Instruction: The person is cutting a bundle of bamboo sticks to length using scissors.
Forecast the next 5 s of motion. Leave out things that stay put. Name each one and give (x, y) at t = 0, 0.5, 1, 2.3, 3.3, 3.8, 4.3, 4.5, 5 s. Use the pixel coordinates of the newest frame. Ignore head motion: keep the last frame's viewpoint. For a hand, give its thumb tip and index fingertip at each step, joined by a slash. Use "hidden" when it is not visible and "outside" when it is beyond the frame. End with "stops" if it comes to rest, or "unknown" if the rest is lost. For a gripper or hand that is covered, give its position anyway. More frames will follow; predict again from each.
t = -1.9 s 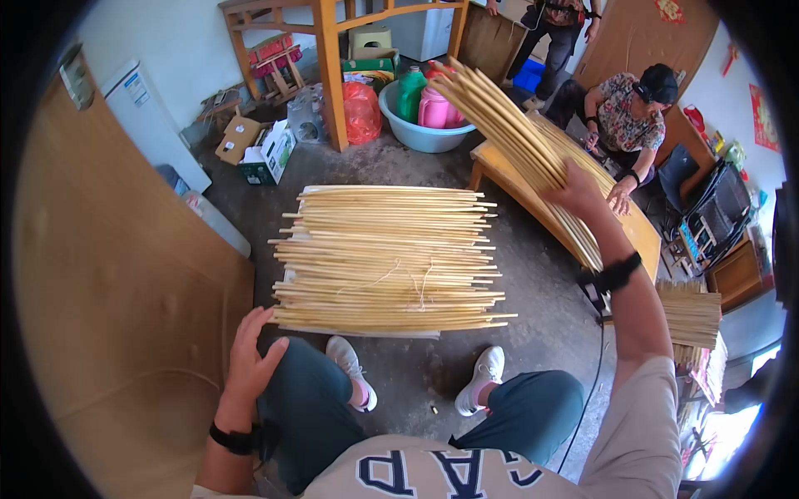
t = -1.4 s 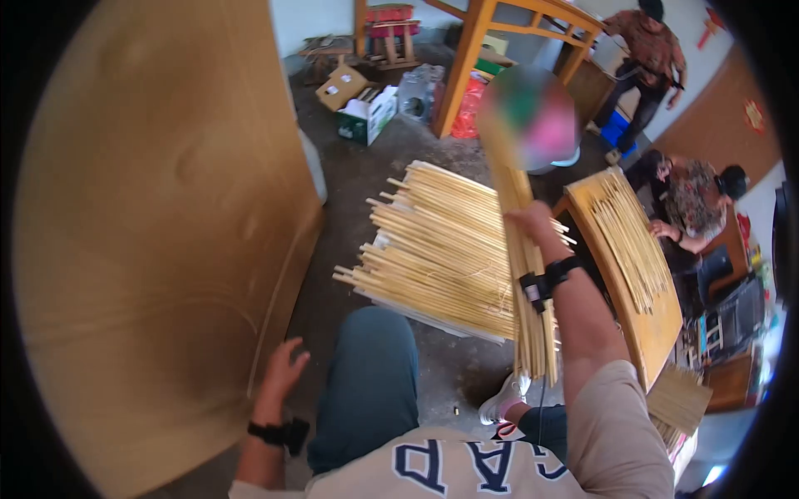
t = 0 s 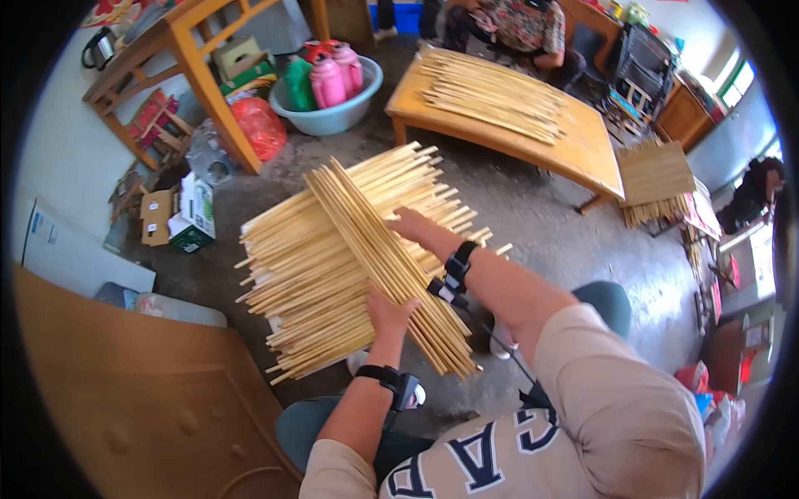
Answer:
small bundle of bamboo sticks: (390, 264) (390, 279) (387, 284) (385, 266) stops
red-handled scissors: hidden hidden (531, 325) (673, 207) (470, 225) (457, 223) (456, 225) stops
left hand: (417, 302)/(377, 281) (409, 300)/(379, 277) (407, 301)/(379, 286) (374, 295)/(337, 286) (379, 279)/(353, 271) (390, 279)/(363, 268) (398, 278)/(368, 266) stops
right hand: (382, 220)/(394, 207) (620, 236)/(610, 237) (527, 337)/(528, 343) (668, 227)/(667, 222) (464, 248)/(467, 244) (460, 245)/(464, 237) (467, 244)/(468, 236) (466, 245)/(467, 237) (458, 245)/(461, 236)

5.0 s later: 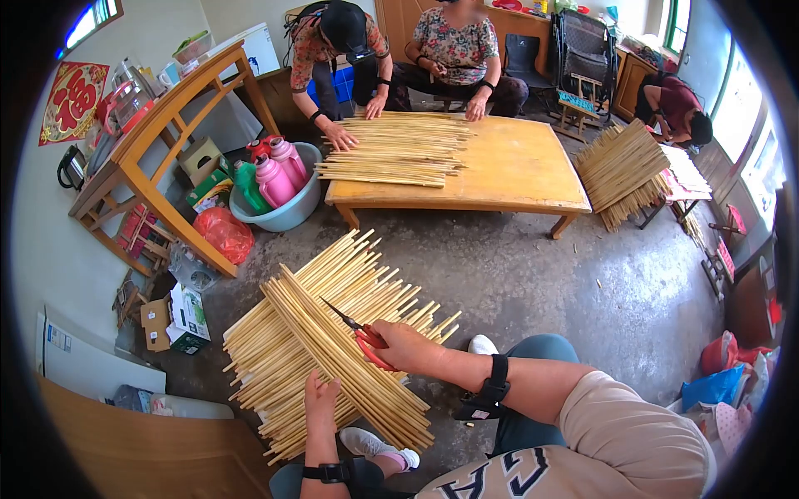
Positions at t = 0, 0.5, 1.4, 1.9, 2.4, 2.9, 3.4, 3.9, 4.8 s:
red-handled scissors: (360, 331) (358, 332) (358, 338) (352, 341) (350, 346) (348, 345) (453, 241) (392, 295) (352, 350)
left hand: (336, 378)/(315, 368) (339, 379)/(317, 370) (338, 380)/(319, 370) (337, 382)/(315, 373) (310, 390)/(291, 380) (317, 434)/(299, 420) (359, 401)/(336, 400) (337, 394)/(319, 398) (333, 374)/(332, 370)
right hand: (369, 348)/(375, 336) (373, 349)/(377, 339) (368, 354)/(374, 342) (369, 359)/(372, 346) (365, 363)/(370, 351) (364, 355)/(362, 346) (447, 259)/(447, 252) (395, 312)/(400, 305) (350, 354)/(367, 341)

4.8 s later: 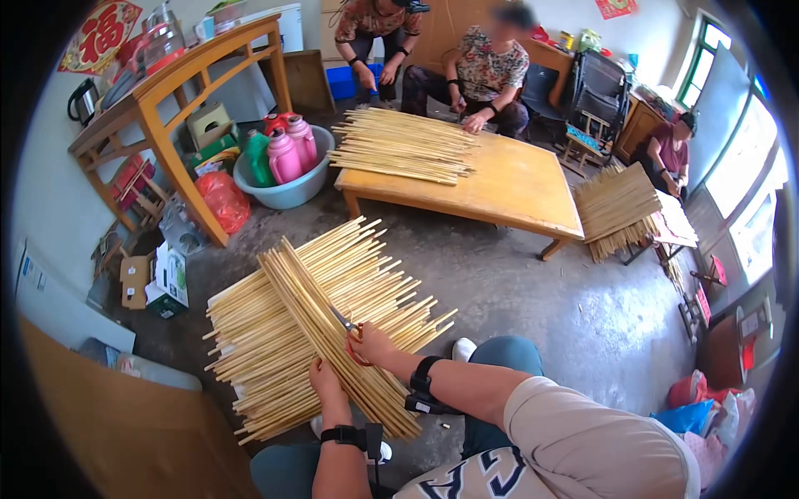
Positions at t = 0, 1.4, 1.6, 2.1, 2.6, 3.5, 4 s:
small bundle of bamboo sticks: (331, 334) (339, 331) (340, 336) (353, 327) (385, 304) (406, 290) (401, 294)
red-handled scissors: (350, 331) (344, 332) (347, 329) (367, 310) (403, 286) (426, 277) (421, 280)
left hand: (325, 352)/(323, 349) (332, 350)/(331, 346) (330, 349)/(328, 346) (340, 335)/(335, 332) (368, 319)/(364, 308) (389, 320)/(382, 305) (383, 325)/(374, 310)
right hand: (348, 334)/(364, 324) (342, 357)/(358, 334) (337, 358)/(356, 331) (355, 344)/(367, 320) (399, 319)/(396, 285) (423, 314)/(416, 275) (416, 317)/(411, 279)

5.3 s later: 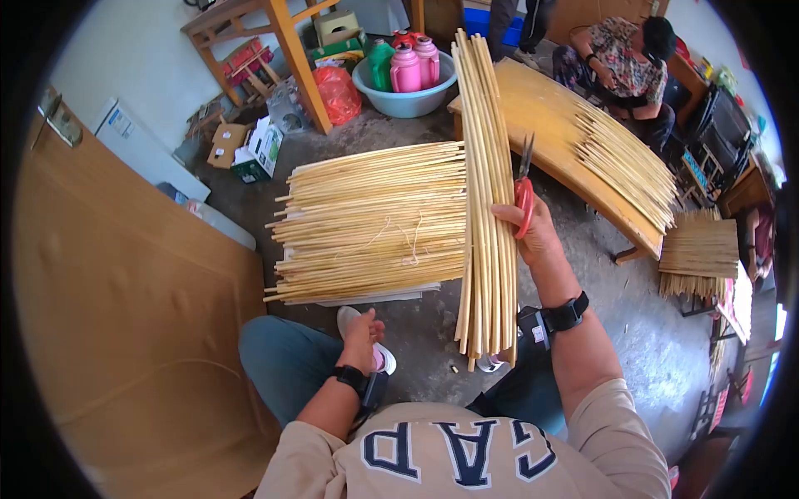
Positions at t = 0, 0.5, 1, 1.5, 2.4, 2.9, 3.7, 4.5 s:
small bundle of bamboo sticks: (489, 200) (498, 202) (485, 202) (490, 195) (481, 180) (481, 176) (481, 178) (487, 174)
large bunch of thin bamboo sticks: (381, 222) (381, 222) (381, 222) (378, 224) (379, 203) (381, 226) (382, 244) (384, 241)
red-handled scissors: (524, 185) (530, 185) (517, 180) (523, 175) (515, 167) (513, 163) (513, 165) (516, 169)
left hand: (374, 312)/(377, 318) (357, 287)/(365, 294) (372, 296)/(360, 298) (378, 288)/(371, 269) (355, 221)/(359, 206) (357, 235)/(358, 211) (375, 245)/(378, 194) (385, 245)/(377, 200)
right hand: (490, 208)/(492, 186) (501, 202)/(502, 182) (496, 195)/(495, 179) (499, 196)/(498, 179) (490, 183)/(495, 168) stops

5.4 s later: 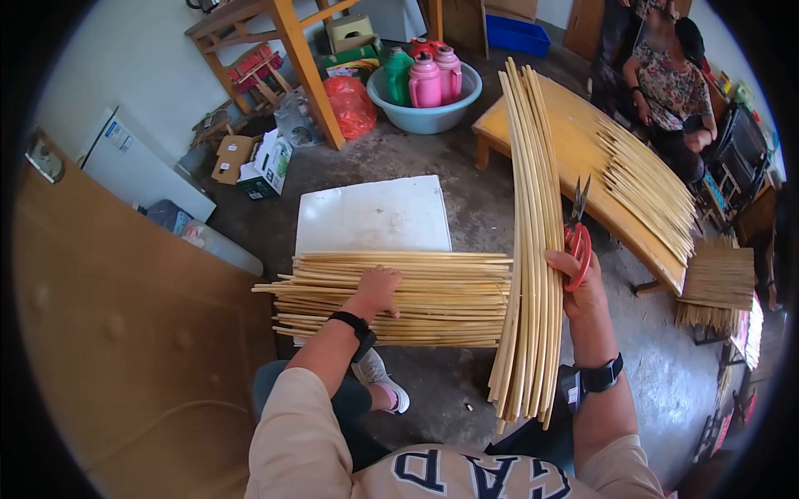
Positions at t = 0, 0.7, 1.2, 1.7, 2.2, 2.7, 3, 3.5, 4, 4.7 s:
small bundle of bamboo sticks: (537, 243) (556, 257) (534, 256) (510, 260) (470, 268) (417, 268) (397, 269) (386, 268) (398, 269) (401, 277)
large bunch of thin bamboo sticks: (393, 298) (384, 274) (276, 272) (240, 370) (287, 352) (300, 356) (312, 355) stops
red-handled scissors: (577, 231) (594, 239) (576, 236) (543, 236) (499, 261) (436, 266) (414, 272) (402, 276) (401, 281) (418, 314)
left hand: (395, 313)/(397, 276) (368, 282)/(359, 257) (264, 299)/(261, 283) (257, 379)/(251, 369) (296, 384)/(295, 383) (301, 382)/(300, 384) (300, 369)/(301, 369) (301, 314)/(293, 287) (332, 285)/(334, 251) (336, 301)/(332, 265)
right hand: (550, 251)/(552, 227) (567, 255)/(565, 232) (548, 253)/(544, 232) (519, 252)/(515, 236) (475, 277)/(477, 257) (419, 293)/(440, 269) (417, 291)/(423, 263) (410, 275)/(408, 266) (412, 285)/(411, 268) (433, 313)/(430, 301)

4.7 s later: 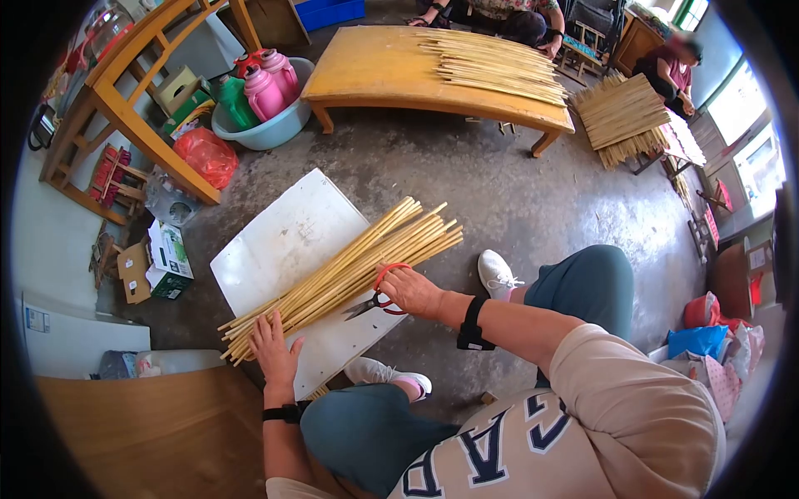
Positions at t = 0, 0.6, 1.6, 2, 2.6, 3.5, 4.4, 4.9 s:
small bundle of bamboo sticks: (340, 277) (342, 273) (338, 279) (310, 256) (316, 264) (323, 268) (332, 275) (324, 268)
red-handled scissors: (377, 299) (381, 308) (414, 266) (411, 241) (451, 268) (455, 281) (451, 294) (443, 289)
left hand: (299, 338)/(273, 309) (287, 313)/(269, 291) (316, 344)/(303, 316) (296, 320)/(281, 295) (307, 341)/(301, 321) (330, 335)/(319, 309) (322, 332)/(309, 313) (286, 306)/(269, 285)
right hand: (390, 290)/(380, 281) (392, 301)/(384, 290) (410, 278)/(418, 269) (403, 251)/(407, 247) (446, 278)/(445, 275) (445, 282)/(448, 290) (441, 298)/(445, 304) (434, 295)/(438, 300)

